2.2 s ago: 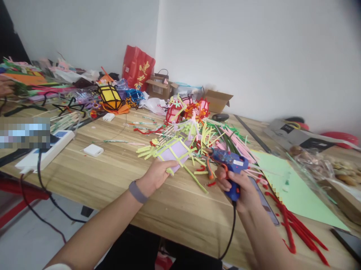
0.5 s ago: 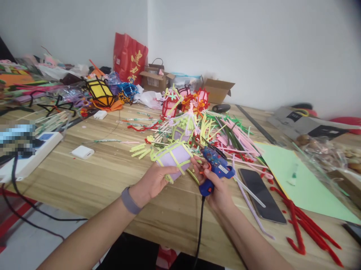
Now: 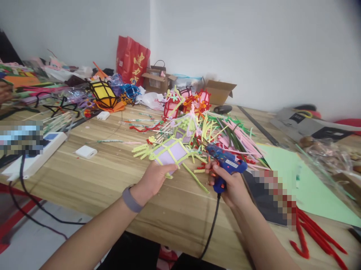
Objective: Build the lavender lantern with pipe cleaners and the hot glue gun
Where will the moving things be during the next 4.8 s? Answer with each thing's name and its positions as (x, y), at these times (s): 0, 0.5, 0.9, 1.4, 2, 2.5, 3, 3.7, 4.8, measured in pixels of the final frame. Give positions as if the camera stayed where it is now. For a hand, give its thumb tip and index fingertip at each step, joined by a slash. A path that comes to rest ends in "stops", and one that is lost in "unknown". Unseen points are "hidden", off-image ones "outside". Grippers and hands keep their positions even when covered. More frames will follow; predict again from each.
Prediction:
blue hot glue gun: (226, 164) (217, 165) (226, 163) (217, 166) (228, 163) (215, 167) stops
left hand: (181, 165)/(180, 149) (179, 163)/(177, 149) (186, 171)/(186, 153) (183, 167)/(184, 152) (183, 169)/(182, 151) (178, 162)/(174, 146) (178, 163)/(175, 148) stops
right hand: (211, 166)/(211, 166) (205, 166)/(204, 170) (218, 163)/(214, 166) (205, 167)/(200, 163) (213, 162)/(211, 159) (204, 166)/(200, 174) (205, 165)/(204, 176) (205, 165)/(206, 183) (204, 164)/(210, 185)

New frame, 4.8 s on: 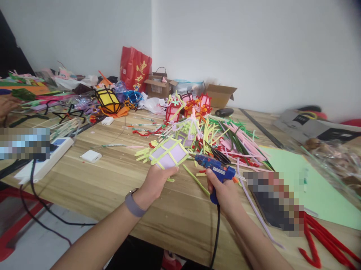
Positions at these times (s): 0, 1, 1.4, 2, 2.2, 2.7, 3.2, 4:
blue hot glue gun: (217, 170) (227, 164) (224, 165) (225, 166) (227, 165) (215, 179) (198, 197) (198, 197)
left hand: (180, 166)/(178, 152) (182, 168)/(179, 150) (183, 171)/(180, 153) (183, 171)/(181, 157) (182, 172)/(181, 159) (176, 162)/(172, 149) (179, 165)/(178, 147) (183, 168)/(181, 150)
right hand: (205, 167)/(212, 189) (222, 167)/(214, 169) (212, 167)/(216, 173) (213, 167)/(218, 177) (215, 165)/(220, 174) (213, 186)/(212, 190) (199, 181)/(211, 191) (196, 158)/(198, 162)

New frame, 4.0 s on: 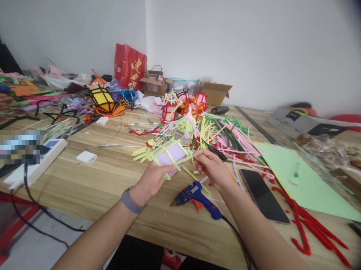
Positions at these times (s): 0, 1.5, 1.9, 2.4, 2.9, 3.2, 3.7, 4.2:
lavender lantern with light green frame: (171, 157) (176, 159) stops
left hand: (180, 166)/(178, 149) (181, 171)/(182, 152) (181, 171)/(181, 153) (181, 173)/(182, 155) stops
right hand: (193, 155)/(195, 160) (197, 156)/(200, 160) (197, 156)/(198, 160) (196, 156)/(201, 166) (196, 158)/(200, 167) (193, 164)/(195, 164) (192, 164)/(193, 164) (193, 163)/(200, 152)

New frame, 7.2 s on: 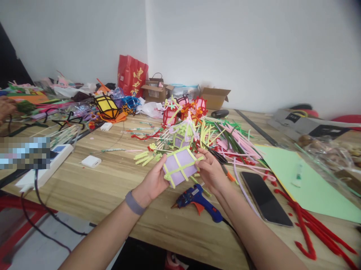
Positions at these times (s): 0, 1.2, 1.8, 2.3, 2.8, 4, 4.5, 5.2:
lavender lantern with light green frame: (180, 166) (180, 163) (171, 150) (169, 149) (175, 156) (179, 164) (183, 163) (182, 163)
light green pipe cleaner: (196, 181) (196, 181) (196, 181) (188, 174) (209, 150) (191, 161) (196, 156) (172, 210)
left hand: (169, 153)/(181, 155) (170, 157)/(173, 155) (157, 150)/(163, 145) (158, 150)/(162, 142) (158, 151)/(166, 148) (156, 153)/(155, 148) (167, 160)/(169, 161) (174, 207)/(187, 213)
right hand: (195, 161)/(199, 150) (209, 151)/(210, 148) (214, 149)/(219, 143) (193, 176)/(194, 179) (200, 154)/(198, 146) (194, 166)/(187, 162) (199, 162)/(198, 166) (173, 210)/(166, 236)

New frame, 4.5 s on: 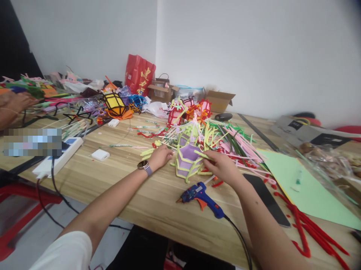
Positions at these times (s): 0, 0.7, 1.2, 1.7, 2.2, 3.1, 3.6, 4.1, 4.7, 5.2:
light green pipe cleaner: (202, 155) (183, 200) (193, 192) (193, 201) (210, 193) (200, 181) (198, 177) (200, 178) (203, 183) (204, 182)
left hand: (172, 158)/(174, 159) (184, 198)/(196, 204) (182, 191)/(183, 195) (192, 206)/(194, 207) (204, 192)/(207, 191) (191, 179)/(200, 178) (190, 177)/(197, 176) (192, 180)/(198, 178) (195, 183)/(200, 181) (195, 182)/(198, 180)
right hand: (204, 161)/(202, 165) (184, 200)/(176, 224) (200, 192)/(193, 197) (201, 217)/(209, 228) (224, 199)/(217, 204) (333, 226)/(303, 220) (304, 219)/(293, 224) (292, 224)/(281, 239) (249, 210)/(251, 228) (211, 178)/(211, 191)

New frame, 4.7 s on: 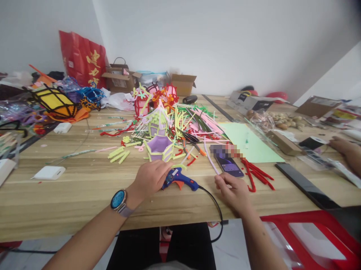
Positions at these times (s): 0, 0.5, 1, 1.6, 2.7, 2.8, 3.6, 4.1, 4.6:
lavender lantern with light green frame: (160, 149) (160, 149) (160, 149) (160, 149) (160, 149) (160, 149) (160, 149) (160, 149) (163, 132)
light green pipe cleaner: (174, 167) (175, 165) (175, 167) (182, 161) (196, 195) (193, 193) (203, 179) (115, 122) (120, 148)
left hand: (168, 169)/(173, 165) (168, 168)/(171, 165) (169, 167)/(173, 162) (176, 176)/(180, 174) (184, 188)/(184, 188) (181, 186)/(184, 184) (184, 186)/(184, 182) (121, 136)/(132, 137) (136, 139)/(144, 148)
right hand: (215, 175)/(218, 188) (179, 159)/(183, 171) (181, 169)/(179, 177) (183, 161)/(178, 166) unknown

